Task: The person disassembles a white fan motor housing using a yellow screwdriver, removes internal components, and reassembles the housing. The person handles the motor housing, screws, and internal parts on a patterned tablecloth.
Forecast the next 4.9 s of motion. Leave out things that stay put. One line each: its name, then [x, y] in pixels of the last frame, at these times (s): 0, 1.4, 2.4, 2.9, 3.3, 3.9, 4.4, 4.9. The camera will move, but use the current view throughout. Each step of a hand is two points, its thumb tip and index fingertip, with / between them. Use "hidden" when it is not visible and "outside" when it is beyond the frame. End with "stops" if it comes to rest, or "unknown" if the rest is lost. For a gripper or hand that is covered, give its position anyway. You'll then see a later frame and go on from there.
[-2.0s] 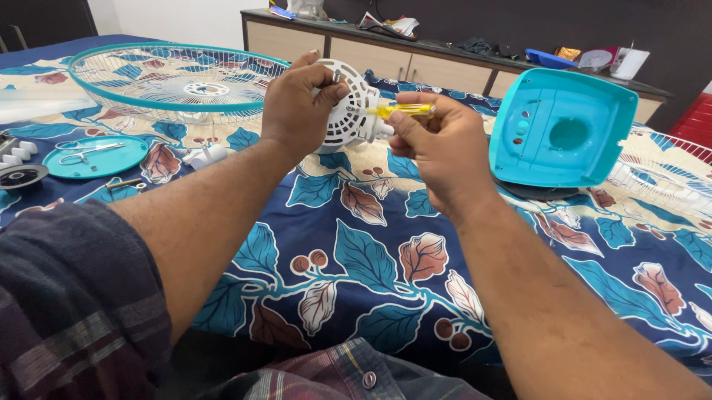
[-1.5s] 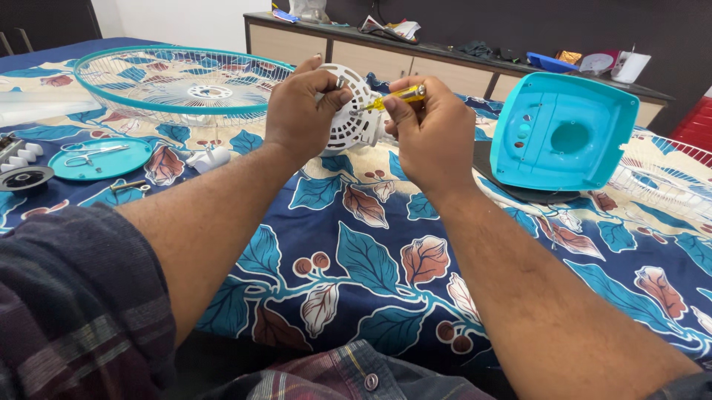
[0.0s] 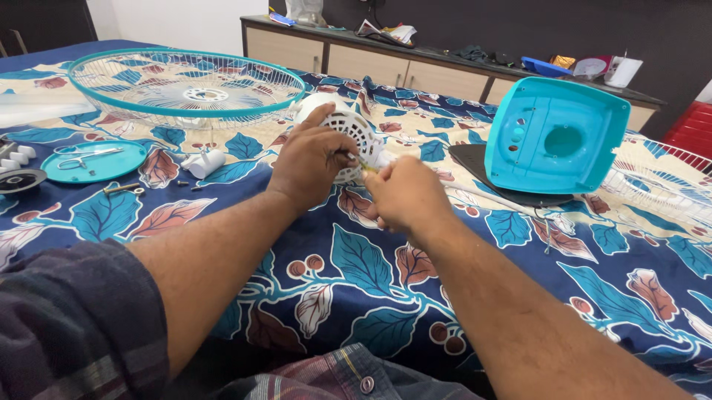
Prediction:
yellow screwdriver: [367, 168] [366, 186] [367, 184] [370, 187] [371, 192] [364, 175] stops
left hand: [350, 160]/[351, 153] [387, 210]/[350, 189] [353, 166]/[353, 177] [349, 169]/[349, 178] stops
right hand: [366, 178]/[375, 196] [371, 180]/[363, 192] [369, 175]/[361, 183] [374, 166]/[362, 178] [371, 176]/[361, 184] [363, 179]/[357, 187] [362, 178]/[365, 183] [365, 173]/[361, 189]

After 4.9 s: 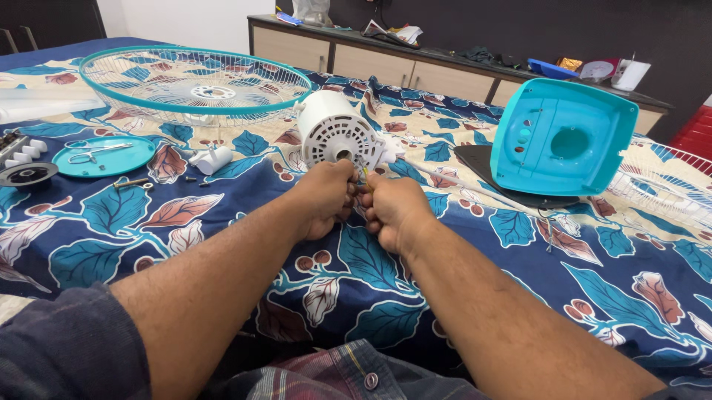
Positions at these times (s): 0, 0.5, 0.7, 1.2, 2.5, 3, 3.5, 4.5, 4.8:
yellow screwdriver: [364, 178] [379, 180] [367, 176] [373, 182] [365, 162] [366, 155] [366, 167] stops
right hand: [369, 173]/[365, 190] [384, 167]/[381, 178] [368, 176]/[368, 185] [376, 168]/[369, 183] [367, 165]/[366, 180] [362, 161]/[371, 169] [361, 158]/[365, 172] [361, 156]/[366, 164] [367, 154]/[362, 172]

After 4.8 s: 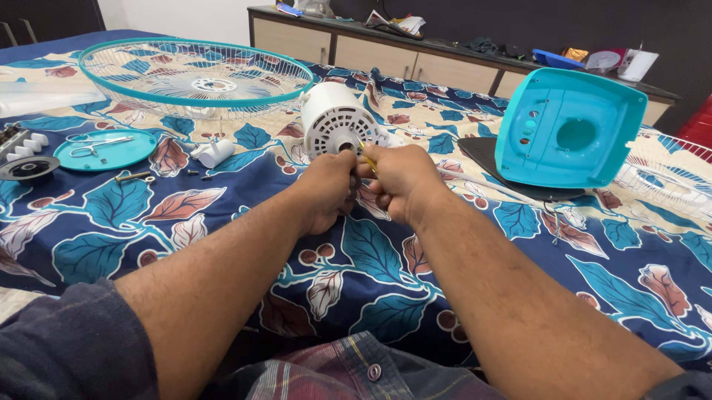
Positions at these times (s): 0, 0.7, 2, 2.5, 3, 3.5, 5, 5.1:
yellow screwdriver: [367, 159] [360, 160] [361, 153] [359, 174] [358, 159] [364, 143] stops
left hand: [355, 159]/[361, 172] [353, 158]/[355, 170] [352, 151]/[354, 165] [352, 145]/[358, 159] [347, 143]/[354, 157] [351, 147]/[354, 163] stops
right hand: [367, 146]/[362, 164] [359, 145]/[363, 156] [366, 145]/[370, 149] [347, 170]/[362, 170] [367, 156]/[350, 159] [356, 148]/[359, 158] [366, 150]/[377, 159] [369, 150]/[376, 165]

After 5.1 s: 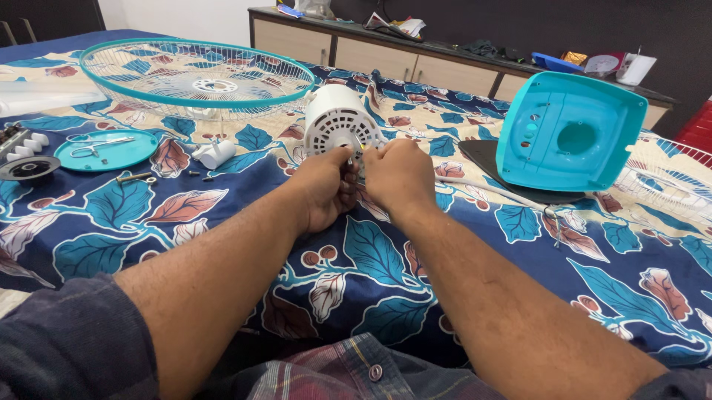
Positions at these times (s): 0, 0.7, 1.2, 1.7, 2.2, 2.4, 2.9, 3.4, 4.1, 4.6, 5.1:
yellow screwdriver: [365, 148] [374, 161] [378, 151] [387, 136] [381, 133] [378, 129] [384, 122] [399, 129] [411, 174] [408, 173] [399, 169]
left hand: [351, 150]/[351, 167] [351, 150]/[350, 167] [354, 151]/[351, 169] [352, 149]/[354, 169] [337, 149]/[365, 156] [333, 149]/[365, 157] [329, 147]/[369, 160] [330, 146]/[369, 165] [324, 182]/[328, 174] [350, 196]/[346, 193] [260, 158]/[247, 161]
right hand: [370, 152]/[378, 168] [371, 142]/[367, 155] [368, 158]/[376, 148] [378, 141]/[386, 134] [381, 139]/[386, 135] [386, 131]/[386, 132] [386, 125]/[386, 122] [400, 135]/[403, 137] [408, 172]/[415, 180] [401, 173]/[408, 179] [397, 178]/[402, 174]

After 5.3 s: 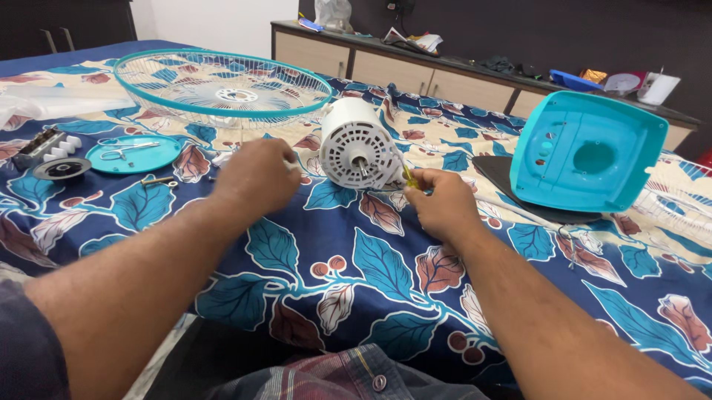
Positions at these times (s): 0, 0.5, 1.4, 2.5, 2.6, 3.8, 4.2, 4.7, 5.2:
yellow screwdriver: [408, 177] [377, 208] [384, 182] [388, 184] [391, 189] [389, 185] [390, 173] [388, 174] [397, 187]
left hand: [298, 167]/[295, 167] [356, 190]/[365, 183] [368, 148]/[365, 169] stops
right hand: [406, 193]/[408, 179] [374, 194]/[365, 200] [380, 200]/[401, 192] [387, 172]/[385, 179] [382, 174]/[383, 182] [387, 176]/[382, 180] [391, 187]/[397, 185] [383, 177]/[386, 180] [399, 170]/[389, 181]

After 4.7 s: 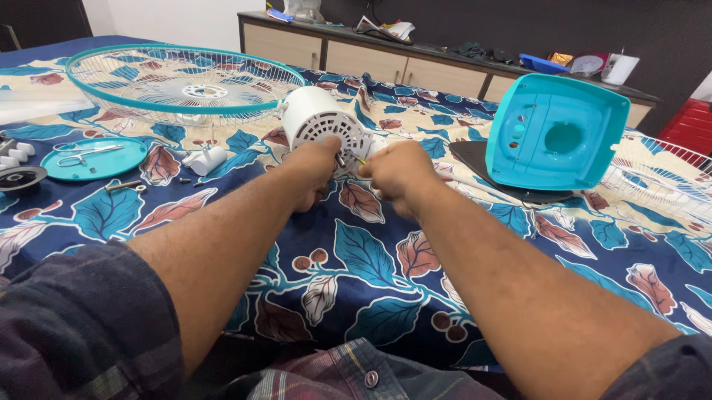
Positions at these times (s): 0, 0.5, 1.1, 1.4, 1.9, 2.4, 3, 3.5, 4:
white fan motor housing: [323, 127] [322, 126] [322, 129] [323, 127] [324, 127] [322, 127] [322, 127] [320, 124] [339, 126]
yellow screwdriver: [362, 161] [372, 174] [363, 169] [364, 161] [368, 174] [364, 160] [366, 160] [364, 170] [368, 159]
right hand: [357, 164]/[360, 168] [373, 157]/[364, 169] [367, 156]/[360, 170] [364, 173]/[378, 172] [361, 155]/[362, 165] [370, 171]/[380, 169] [368, 168]/[378, 168] [373, 163]/[360, 170] [352, 90]/[362, 142]

